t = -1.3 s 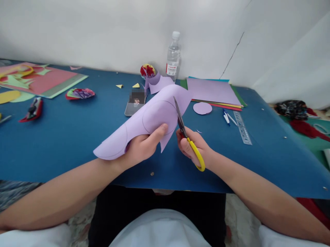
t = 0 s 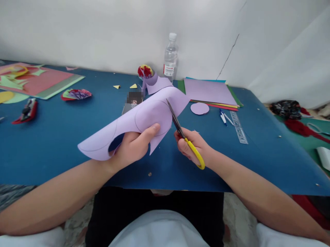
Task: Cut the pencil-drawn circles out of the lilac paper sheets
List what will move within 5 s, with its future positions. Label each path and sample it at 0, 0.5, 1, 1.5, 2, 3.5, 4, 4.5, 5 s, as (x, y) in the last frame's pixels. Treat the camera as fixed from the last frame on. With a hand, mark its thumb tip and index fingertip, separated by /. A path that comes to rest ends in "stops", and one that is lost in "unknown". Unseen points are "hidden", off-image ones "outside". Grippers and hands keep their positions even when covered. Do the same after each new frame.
lilac paper sheet with pencil-drawn circles: (138, 119) (140, 121) (149, 121) stops
left hand: (158, 123)/(161, 119) (160, 124)/(158, 119) (169, 127)/(163, 123) (167, 133)/(160, 125) (167, 134)/(159, 122) (170, 130)/(161, 128) (168, 130)/(162, 124) (170, 131)/(160, 126) (167, 130)/(157, 121)
right hand: (175, 140)/(178, 144) (173, 143)/(176, 143) (176, 144)/(162, 132) (177, 143)/(163, 135) (178, 143)/(163, 135) (176, 145)/(179, 145) (177, 144)/(179, 144) (177, 145)/(178, 145) (174, 144)/(169, 138)

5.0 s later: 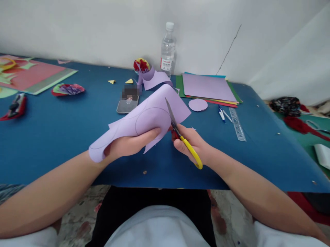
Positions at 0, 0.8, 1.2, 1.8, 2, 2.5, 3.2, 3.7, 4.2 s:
lilac paper sheet with pencil-drawn circles: (142, 119) (139, 123) (134, 126) (134, 126) (134, 126) stops
yellow-handled scissors: (181, 137) (179, 136) (177, 138) (177, 138) (177, 138) (176, 138) (176, 140) stops
left hand: (162, 127)/(153, 118) (165, 130)/(159, 116) (161, 133)/(162, 126) unknown
right hand: (168, 143)/(164, 136) (163, 143)/(164, 135) (162, 146)/(163, 135) (164, 146)/(170, 140) (164, 148)/(170, 140) (164, 148)/(169, 140) (163, 150)/(165, 140) (161, 153)/(166, 141) (161, 153)/(166, 142)

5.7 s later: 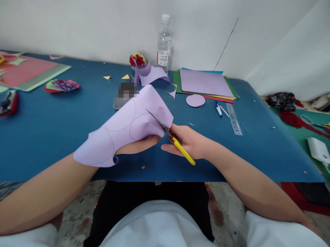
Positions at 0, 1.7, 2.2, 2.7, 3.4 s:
lilac paper sheet with pencil-drawn circles: (127, 125) hidden hidden (129, 116) (136, 112)
yellow-handled scissors: (172, 137) (176, 131) (177, 129) stops
right hand: (160, 149)/(165, 139) (161, 141)/(163, 132) (161, 139)/(162, 129) stops

